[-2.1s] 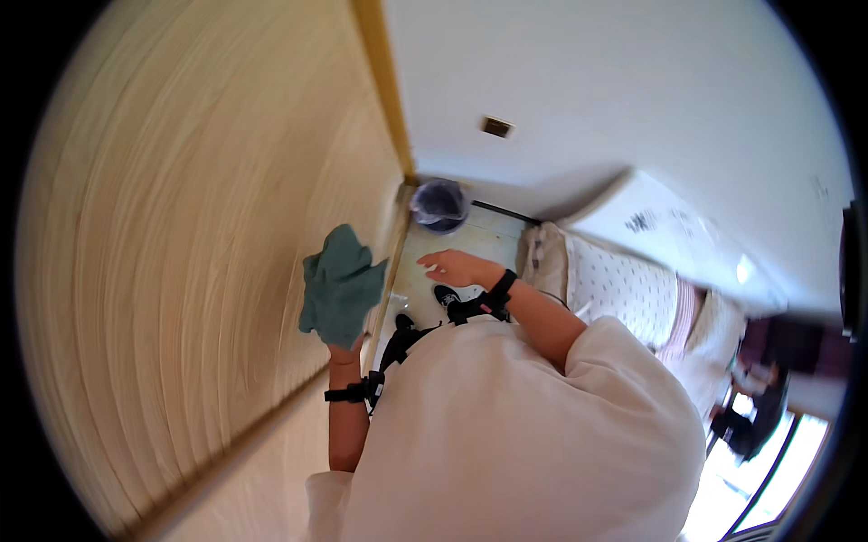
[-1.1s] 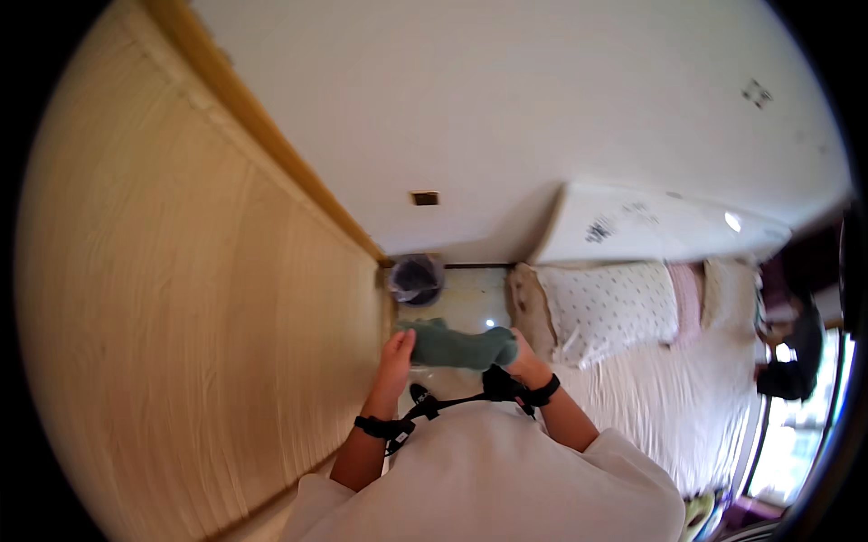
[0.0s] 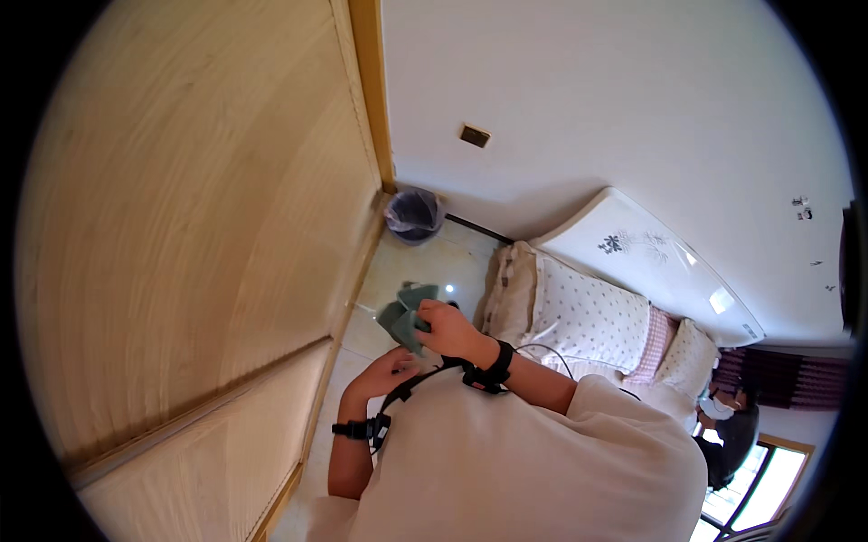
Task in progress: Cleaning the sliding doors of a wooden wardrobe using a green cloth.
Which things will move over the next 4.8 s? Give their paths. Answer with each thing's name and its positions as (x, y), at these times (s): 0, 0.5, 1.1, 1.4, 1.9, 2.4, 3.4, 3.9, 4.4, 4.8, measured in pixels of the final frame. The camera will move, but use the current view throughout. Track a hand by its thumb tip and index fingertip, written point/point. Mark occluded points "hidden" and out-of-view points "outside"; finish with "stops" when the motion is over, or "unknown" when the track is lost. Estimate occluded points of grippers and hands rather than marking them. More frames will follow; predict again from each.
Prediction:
green cloth: (406, 316) (471, 256) (479, 219) (497, 166) (470, 154) (479, 159) (471, 159) (481, 168) (472, 158) (462, 166)
left hand: (418, 363)/(414, 340) (453, 272)/(459, 264) (459, 207)/(462, 206) (472, 192)/(480, 199) (443, 147)/(471, 147) (463, 146)/(467, 138) (475, 153)/(473, 152) (487, 164)/(486, 163) (466, 149)/(469, 155) (451, 160)/(460, 164)
right hand: (414, 324)/(418, 326) (485, 265)/(490, 264) (490, 196)/(501, 204) (486, 174)/(492, 175) (484, 164)/(479, 152) (493, 178)/(497, 178) (489, 162)/(484, 165) (499, 172)/(493, 178) (489, 159)/(481, 167) (479, 180)/(476, 178)

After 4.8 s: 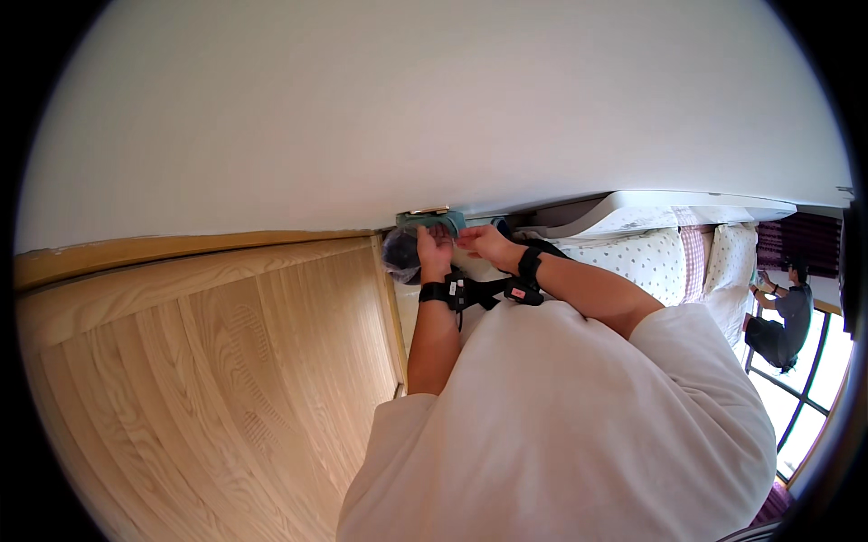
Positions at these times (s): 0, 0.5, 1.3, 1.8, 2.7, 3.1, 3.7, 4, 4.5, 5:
green cloth: (433, 221) (434, 225) (437, 222) (430, 225) (446, 210) (450, 214) stops
left hand: (417, 215)/(429, 212) (425, 214)/(429, 209) (434, 215)/(436, 208) (432, 218)/(436, 214) (442, 203)/(441, 199) (449, 212)/(441, 215) (442, 216)/(447, 210) stops
right hand: (461, 237)/(455, 231) (463, 241)/(459, 237) (462, 244)/(458, 238) (455, 245)/(452, 241) (465, 243)/(462, 245) (469, 247)/(466, 249) (469, 254)/(467, 257) stops

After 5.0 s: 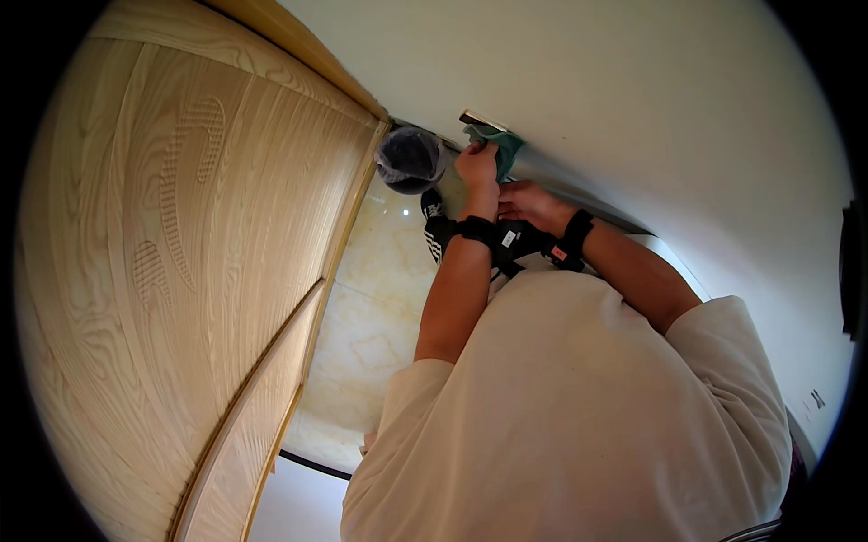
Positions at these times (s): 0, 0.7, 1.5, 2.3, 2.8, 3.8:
green cloth: (499, 145) (501, 146) (482, 162) (441, 194) (478, 189) (451, 159)
left hand: (492, 130)/(493, 139) (492, 135)/(489, 135) (468, 155)/(482, 146) (422, 226)/(426, 224) (451, 196)/(450, 189) (433, 179)/(422, 185)
right hand: (496, 190)/(490, 193) (496, 193)/(488, 195) (497, 189)/(496, 192) (475, 155)/(463, 164) (509, 158)/(492, 159) (519, 129)/(510, 115)

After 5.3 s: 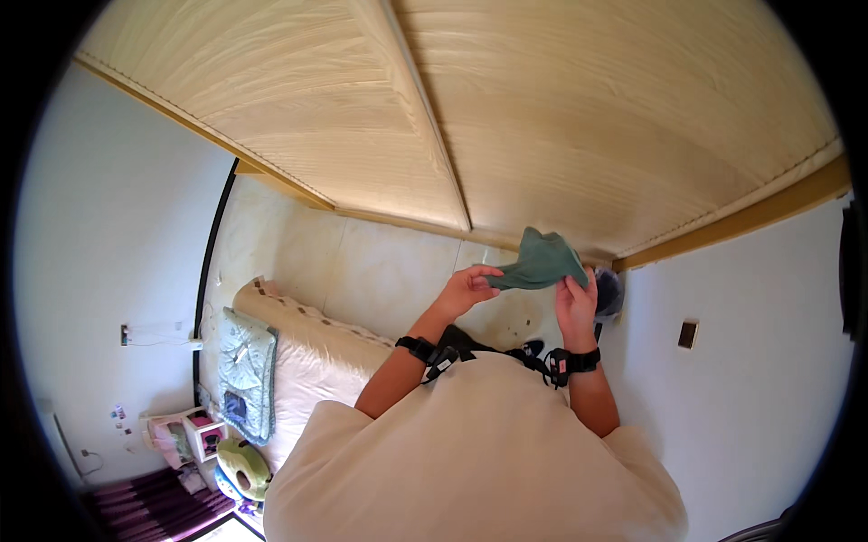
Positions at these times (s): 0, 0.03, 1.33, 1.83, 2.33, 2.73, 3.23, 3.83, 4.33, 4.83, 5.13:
green cloth: (540, 263) (537, 261) (324, 35) (280, 88) (256, 61) (192, 68) (199, 72) (176, 84) (200, 80) (249, 76) (213, 80)
left hand: (493, 286)/(497, 267) (488, 284)/(493, 265) (251, 185)/(252, 177) (211, 137)/(196, 138) (211, 114)/(200, 109) (214, 120)/(212, 114) (204, 117)/(213, 118) (205, 117)/(211, 114) stops
right hand: (572, 273)/(578, 263) (571, 269)/(576, 258) (330, 54)/(306, 50) (275, 103)/(271, 104) (262, 59)/(252, 58) (198, 66)/(189, 64) (207, 59)/(196, 52) (180, 79)/(172, 72) (205, 60)/(192, 56) (251, 57)/(243, 50) (216, 63)/(208, 57)

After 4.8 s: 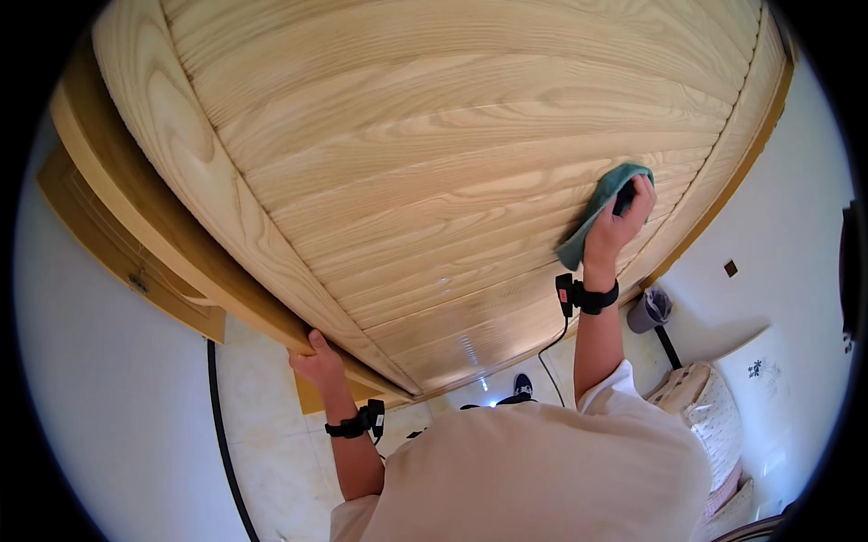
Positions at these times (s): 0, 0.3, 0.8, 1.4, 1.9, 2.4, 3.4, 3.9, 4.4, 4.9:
green cloth: (605, 209) (571, 208) (477, 247) (570, 233) (466, 265) (596, 224) (611, 248) (616, 207) (688, 191) (663, 204)
left hand: (311, 323)/(295, 317) (311, 322)/(297, 316) (307, 323)/(296, 319) (308, 328)/(298, 323) (313, 331)/(298, 321) (307, 334)/(298, 326) (439, 300)/(456, 289) (568, 254)/(580, 235) (576, 223)/(579, 197) (538, 238)/(529, 218)
right hand: (613, 182)/(631, 170) (574, 177)/(586, 161) (460, 235)/(465, 208) (567, 194)/(606, 174) (433, 274)/(437, 243) (597, 194)/(634, 178) (607, 217)/(629, 212) (631, 189)/(653, 184) (680, 173)/(702, 168) (656, 193)/(680, 184)

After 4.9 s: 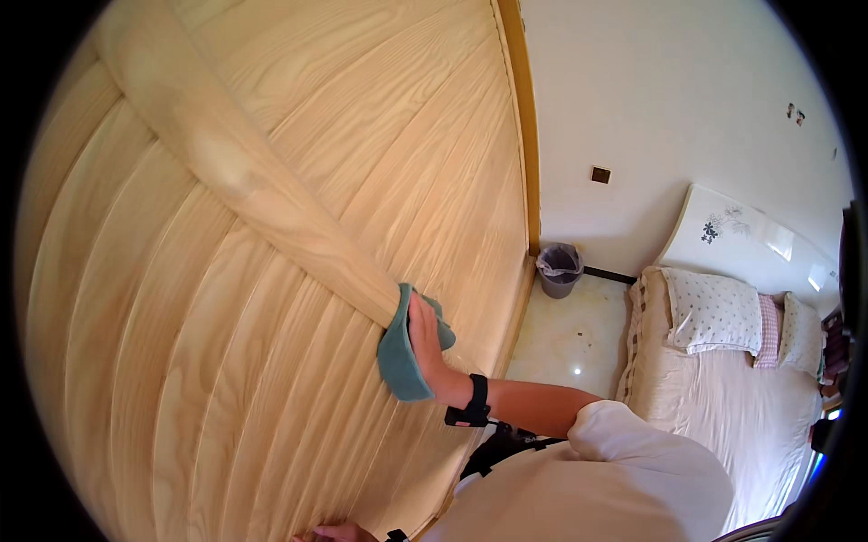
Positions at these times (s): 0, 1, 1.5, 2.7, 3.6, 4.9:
green cloth: (407, 341) (448, 92) (452, 23) outside (487, 20) (515, 101)
left hand: (314, 527)/(292, 529) (444, 311)/(443, 308) (402, 221)/(373, 205) (399, 225)/(369, 210) (404, 214)/(375, 198) (410, 201)/(382, 181)
right hand: (393, 327)/(409, 287) (430, 87)/(436, 51) (439, 11)/outside outside outside (506, 89)/(510, 69)

